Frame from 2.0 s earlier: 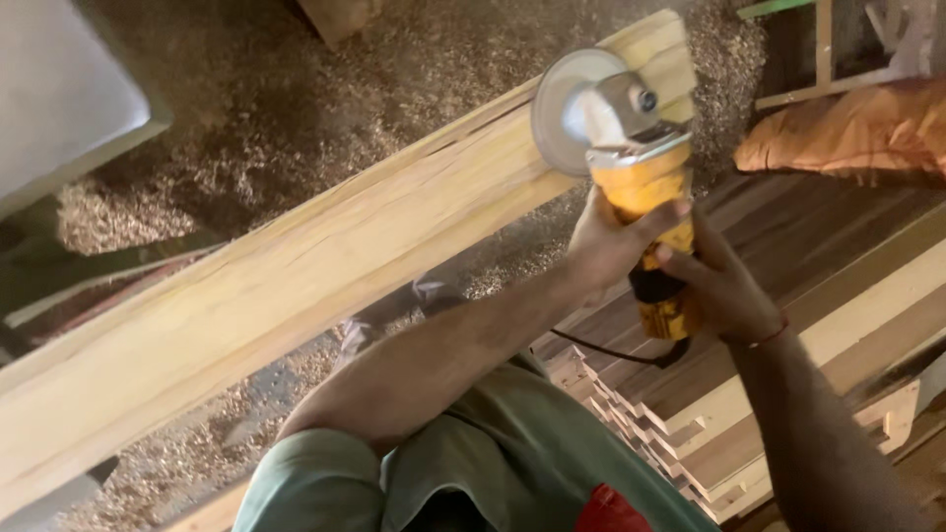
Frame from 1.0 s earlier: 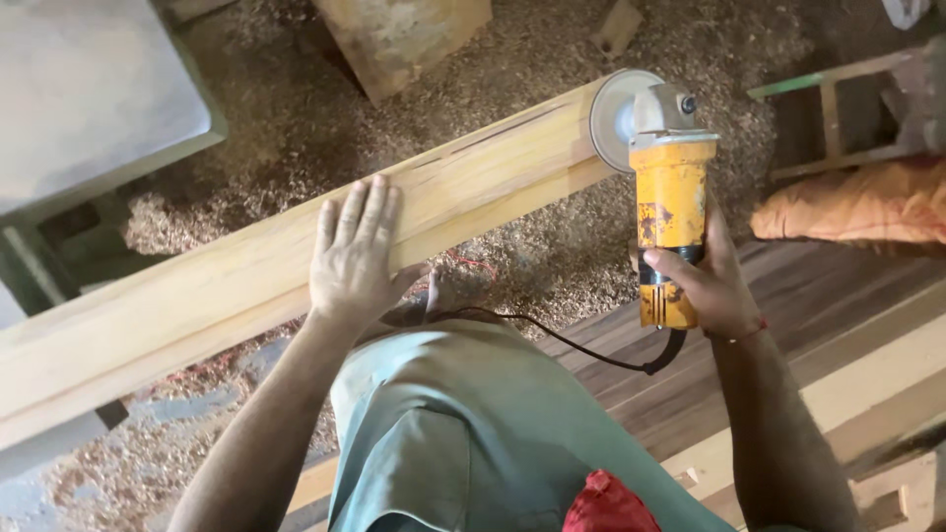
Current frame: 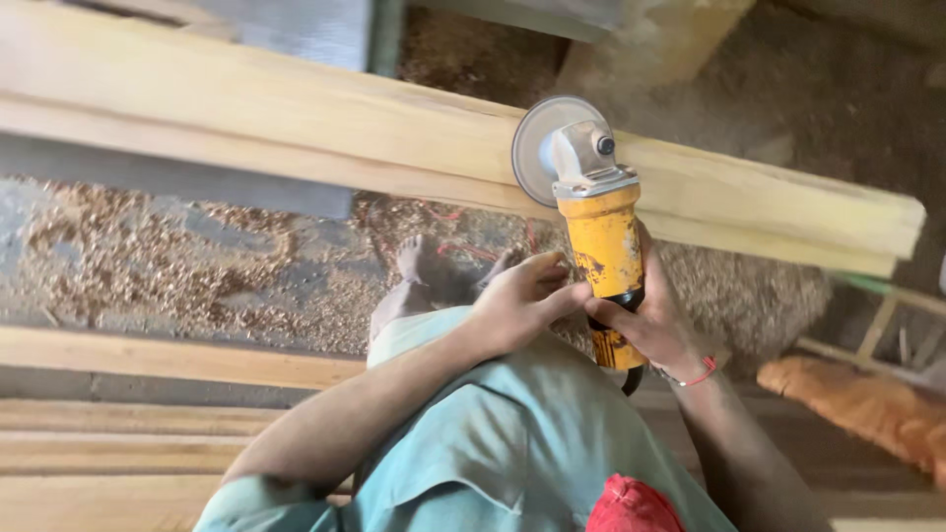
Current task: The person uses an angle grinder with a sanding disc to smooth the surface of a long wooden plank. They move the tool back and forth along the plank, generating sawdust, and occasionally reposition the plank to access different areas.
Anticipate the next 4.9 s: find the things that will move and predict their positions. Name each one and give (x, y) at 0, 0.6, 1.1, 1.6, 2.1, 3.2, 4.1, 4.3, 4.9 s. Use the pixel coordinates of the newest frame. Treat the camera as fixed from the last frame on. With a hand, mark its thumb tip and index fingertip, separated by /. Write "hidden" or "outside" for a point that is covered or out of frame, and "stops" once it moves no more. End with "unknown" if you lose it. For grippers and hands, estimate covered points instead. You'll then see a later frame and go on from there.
yellow angle grinder with sanding disc: (599, 219) (387, 151) (620, 218) (902, 291) outside outside (793, 269) (660, 247) (417, 217)
left hand: (582, 289)/(564, 260) (407, 164)/(420, 151) (646, 241)/(634, 222) (934, 322)/(892, 301) outside outside (809, 289)/(771, 265) (689, 270)/(663, 247) (434, 224)/(447, 215)
right hand: (587, 303)/(617, 215) (418, 243)/(419, 134) (614, 298)/(640, 209) (879, 360)/(915, 294) outside outside (790, 345)/(835, 279) (666, 333)/(695, 257) (439, 289)/(449, 204)

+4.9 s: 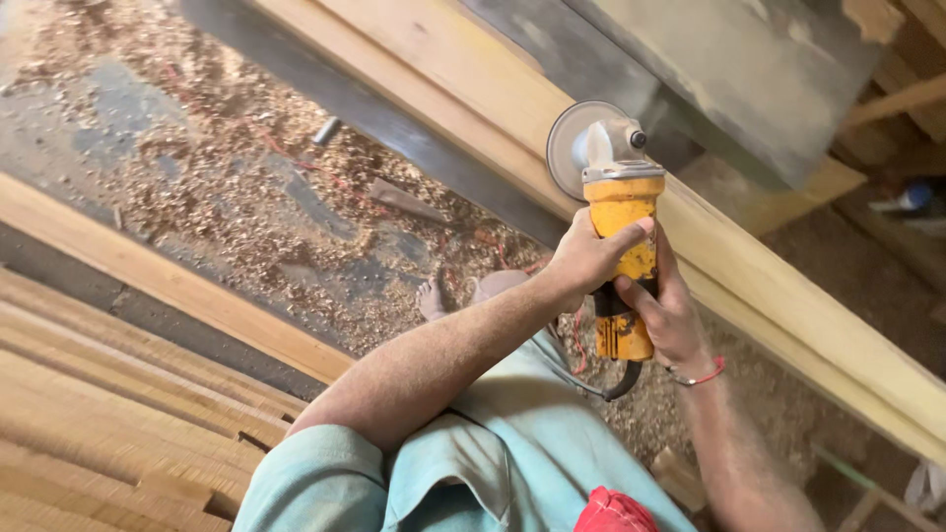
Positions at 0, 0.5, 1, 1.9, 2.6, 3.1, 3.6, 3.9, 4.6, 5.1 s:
yellow angle grinder with sanding disc: (621, 214) (471, 183) (431, 154) (753, 433) (644, 201) (360, 103) (136, 25) (148, 18) (423, 149) (619, 251)
left hand: (647, 224)/(644, 223) (491, 195)/(494, 184) (416, 234)/(425, 180) (562, 184)/(616, 150) (407, 222)/(407, 193) (343, 161)/(371, 159) (154, 41)/(182, 28) (168, 48)/(194, 34) (438, 186)/(440, 163) (632, 282)/(619, 257)
right hand: (618, 281)/(648, 215) (471, 255)/(500, 186) (406, 246)/(454, 172) (686, 460)/(714, 428) (593, 275)/(613, 247) (325, 185)/(361, 121) (128, 121)/(149, 11) (140, 119)/(190, 14) (387, 220)/(455, 147) (575, 295)/(636, 257)

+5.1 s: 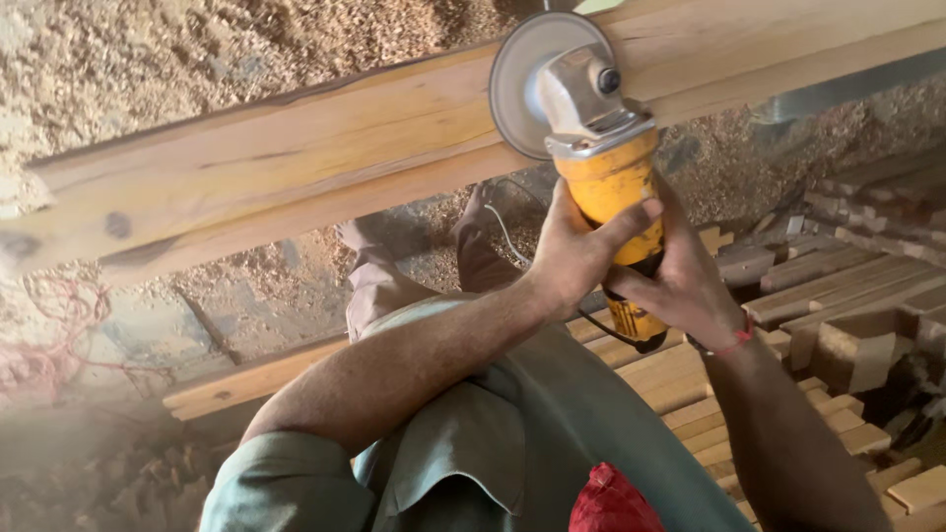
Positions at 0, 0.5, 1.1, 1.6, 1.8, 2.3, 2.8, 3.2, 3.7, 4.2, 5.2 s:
yellow angle grinder with sanding disc: (606, 177) (728, 109) (746, 82) (503, 188) (400, 230) (170, 308) (381, 216) (562, 143) (735, 97) (797, 80) (777, 49)
left hand: (649, 206)/(612, 170) (596, 194)/(584, 144) (374, 201)/(326, 102) (475, 272)/(459, 245) (418, 252)/(431, 236) (173, 320)/(202, 284) (400, 232)/(406, 205) (590, 158)/(574, 150) (772, 112)/(731, 118) (841, 85)/(796, 91) (465, 157)/(441, 53)
right hand: (603, 268)/(629, 166) (703, 187)/(729, 118) (736, 125)/(732, 98) (518, 243)/(516, 191) (430, 284)/(420, 217) (228, 347)/(199, 281) (409, 278)/(402, 203) (583, 206)/(588, 136) (748, 151)/(744, 109) (811, 116)/(806, 82) (769, 98)/(767, 61)

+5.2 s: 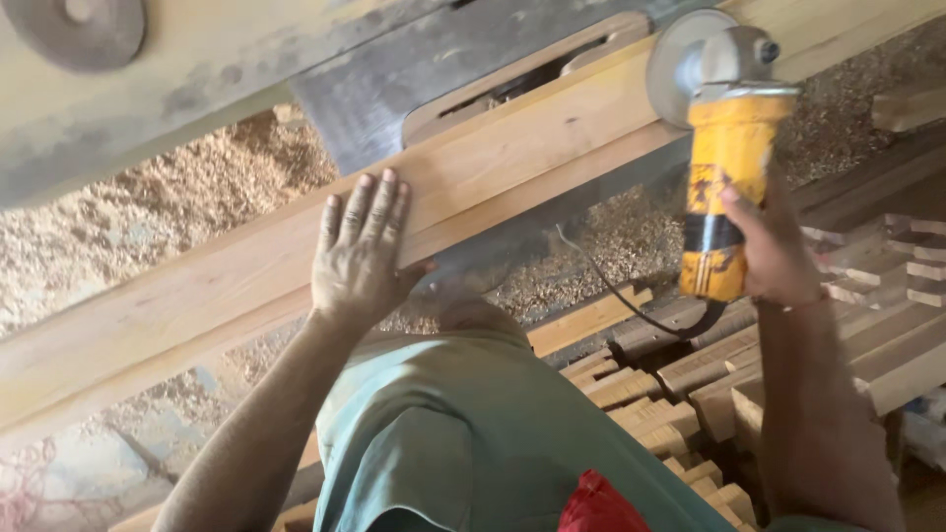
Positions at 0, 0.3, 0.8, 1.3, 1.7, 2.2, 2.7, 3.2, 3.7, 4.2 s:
yellow angle grinder with sanding disc: (730, 148) (612, 222) (452, 304) (136, 454) outside (251, 384) (553, 258) (662, 147) (659, 62) (530, 163)
left hand: (436, 267)/(403, 182) (400, 315)/(338, 237) (467, 323)/(484, 311) (115, 483)/(144, 429) outside (274, 394)/(287, 358) (578, 275)/(565, 244) (502, 242)/(484, 173) (321, 233)/(290, 136) (300, 269)/(240, 175)
right hand: (726, 198)/(724, 155) (615, 278)/(613, 231) (473, 357)/(468, 287) (186, 485)/(168, 428) outside/(50, 529) (313, 450)/(272, 366) (559, 338)/(570, 250) (640, 214)/(652, 165) (637, 107)/(649, 65) (525, 229)/(539, 179)

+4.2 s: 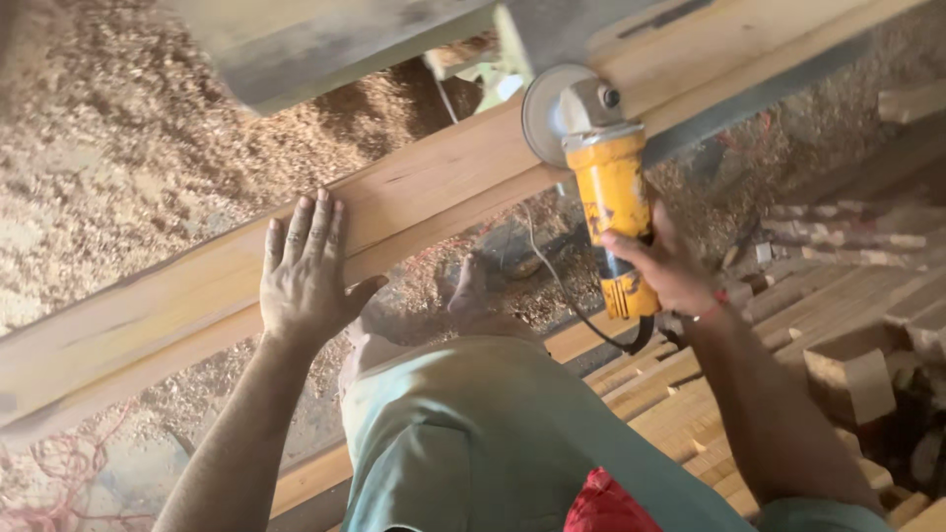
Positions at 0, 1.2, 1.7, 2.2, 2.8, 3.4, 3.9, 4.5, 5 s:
yellow angle grinder with sanding disc: (606, 177) (145, 403) (227, 336) (641, 210) (835, 194) (771, 102) outside outside (830, 20)
left hand: (385, 283)/(335, 196) (148, 429)/(183, 380) (253, 364)/(269, 327) (657, 222)/(641, 208) (863, 202)/(809, 204) (610, 197)/(610, 116) (603, 139)/(613, 41) (635, 129)/(667, 35) (508, 169)/(490, 84)
right hand: (605, 238)/(611, 193) (224, 447)/(204, 379) (297, 413)/(267, 317) (640, 282)/(666, 203) (822, 246)/(852, 200) (763, 143)/(766, 101) (832, 47)/(835, 0) outside (814, 69)/(814, 34)

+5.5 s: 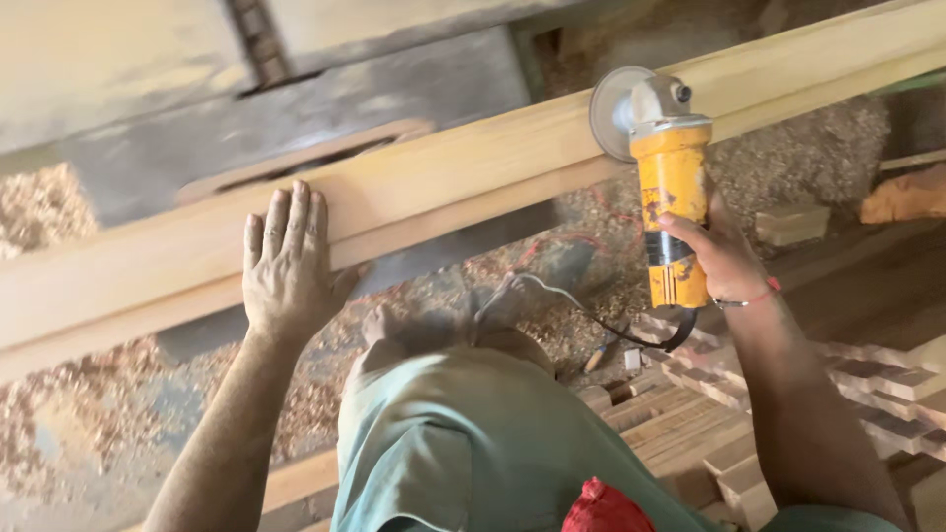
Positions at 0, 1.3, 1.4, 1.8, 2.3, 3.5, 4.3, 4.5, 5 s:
yellow angle grinder with sanding disc: (670, 174) (481, 248) (540, 232) (705, 171) (922, 99) (620, 171) (444, 218) (358, 257) (468, 221)
left hand: (365, 267)/(314, 190) (497, 262)/(495, 240) (556, 245)/(551, 224) (588, 254)/(582, 187) (674, 217)/(702, 119) (340, 282)/(314, 188) (275, 308)/(220, 237) (370, 323)/(386, 289) (281, 283)/(253, 198)
right hand: (663, 221)/(670, 178) (493, 319)/(501, 232) (544, 300)/(557, 218) (701, 226)/(707, 164) (905, 135)/(908, 109) (611, 215)/(613, 179) (433, 273)/(452, 208) (358, 325)/(377, 243) (429, 294)/(442, 261)

